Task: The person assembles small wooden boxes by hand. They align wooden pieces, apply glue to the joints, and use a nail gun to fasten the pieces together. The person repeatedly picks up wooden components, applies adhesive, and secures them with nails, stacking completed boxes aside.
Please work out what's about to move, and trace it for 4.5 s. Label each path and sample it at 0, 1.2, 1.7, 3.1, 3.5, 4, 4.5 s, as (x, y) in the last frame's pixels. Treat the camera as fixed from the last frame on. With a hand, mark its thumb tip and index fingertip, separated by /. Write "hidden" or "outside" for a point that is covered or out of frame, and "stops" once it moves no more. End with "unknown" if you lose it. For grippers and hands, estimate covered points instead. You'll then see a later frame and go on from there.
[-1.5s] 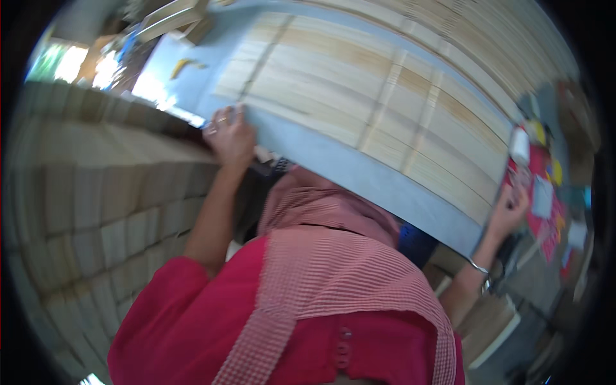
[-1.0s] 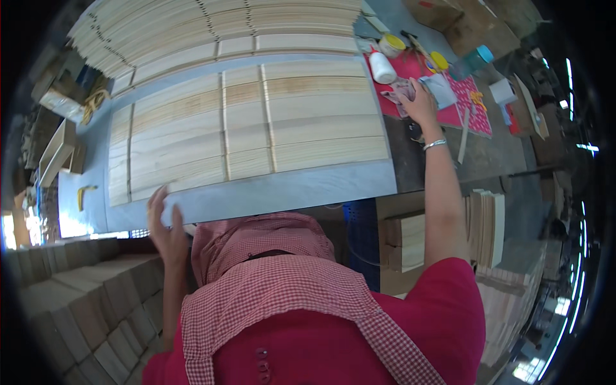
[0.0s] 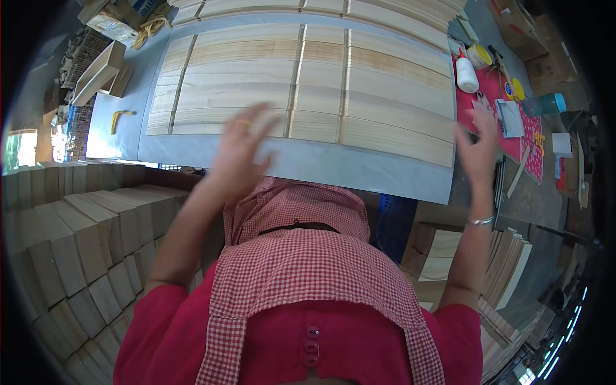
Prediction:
grooved wooden strip that folds into a box frame: (308, 133) (310, 96) (331, 71) (335, 112) (359, 122) (364, 125) (350, 131)
left hand: (272, 155)/(285, 120) (179, 126)/(183, 121) (204, 121)/(208, 107) (252, 171)/(252, 121) (272, 167)/(279, 118) (271, 165)/(279, 116) (272, 163)/(274, 113)
right hand: (456, 129)/(472, 116) (432, 138)/(443, 135) (421, 128)/(420, 113) (320, 158)/(331, 150) (311, 173)/(326, 159) (267, 163)/(284, 158) (308, 170)/(312, 145)

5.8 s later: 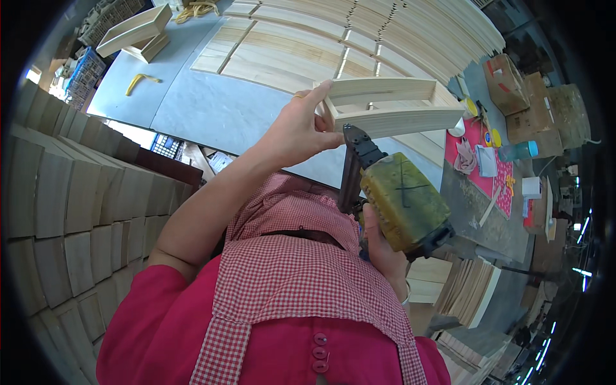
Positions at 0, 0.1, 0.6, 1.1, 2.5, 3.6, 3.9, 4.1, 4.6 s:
grooved wooden strip that folds into a box frame: (390, 106) (390, 105) (389, 108) (381, 102) (346, 117) (330, 149) (328, 134) (327, 135) (323, 138)
yellow pneumatic nail gun: (397, 195) (394, 193) (393, 191) (393, 194) (466, 190) (463, 197) stops
left hand: (343, 142)/(325, 87) (340, 142)/(325, 86) (338, 144)/(326, 88) (341, 119)/(323, 87) (272, 115)/(293, 136) (262, 147)/(272, 163) (255, 166)/(242, 94) (254, 157)/(247, 90) (256, 154)/(249, 93)
right hand: (361, 215)/(373, 199) (355, 215)/(369, 196) (354, 214)/(367, 198) (356, 214)/(371, 197) (437, 203)/(449, 197) (440, 162)/(427, 158) (421, 153)/(392, 143) (413, 155)/(389, 144) (390, 153)/(383, 149)

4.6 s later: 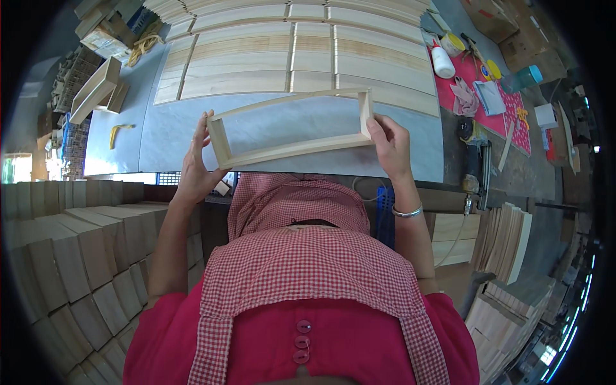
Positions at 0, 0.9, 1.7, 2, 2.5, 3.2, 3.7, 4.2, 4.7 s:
grooved wooden strip that folds into a box frame: (291, 128) (314, 131) stops
white glue bottle with red nozzle: (442, 61) (442, 61) (448, 56) (452, 69) (290, 145) (277, 125) (288, 106) (350, 114) (409, 132)
left hand: (234, 165)/(204, 112) (234, 126)/(241, 148) (205, 139)/(207, 161) (211, 137)/(219, 153) (204, 155)/(214, 171) (199, 155)/(206, 176) (203, 153)/(213, 166) (198, 150)/(208, 165) (200, 143)/(207, 165)
right hand: (370, 120)/(364, 117) (385, 126)/(391, 139) (441, 57)/(461, 65) (458, 74)/(465, 77) (307, 152)/(326, 122) (292, 130)/(313, 103) (297, 111)/(323, 88) (357, 119)/(384, 102) (414, 135)/(436, 127)

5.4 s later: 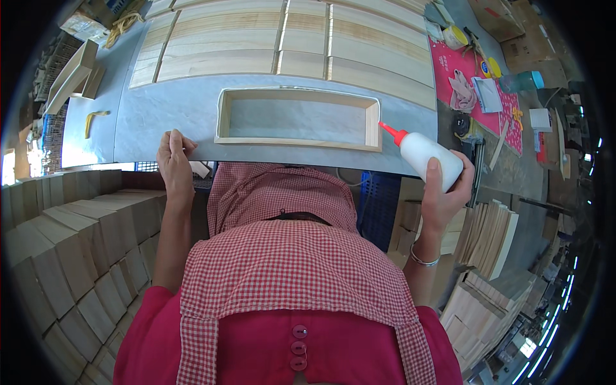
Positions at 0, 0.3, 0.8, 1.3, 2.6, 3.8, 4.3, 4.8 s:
white glue bottle with red nozzle: (428, 159) (427, 182) (291, 146) (325, 152) (448, 145) (462, 82) stops
thin flat wooden panel: hidden hidden hidden hidden hidden (441, 237) (456, 239) (320, 109)
left hand: (175, 128)/(185, 144) (176, 130)/(186, 149) (172, 147)/(181, 164) (177, 142)/(184, 152) (179, 134)/(188, 142) (158, 115)/(149, 110) (155, 99)/(151, 92) (192, 98)/(239, 94)
right hand: (432, 159)/(452, 152) (432, 183)/(451, 173) (290, 152)/(314, 126) (325, 155)/(351, 131) (449, 149)/(468, 152) (433, 202)/(440, 226) (450, 236)/(450, 239) (394, 156)/(389, 126)

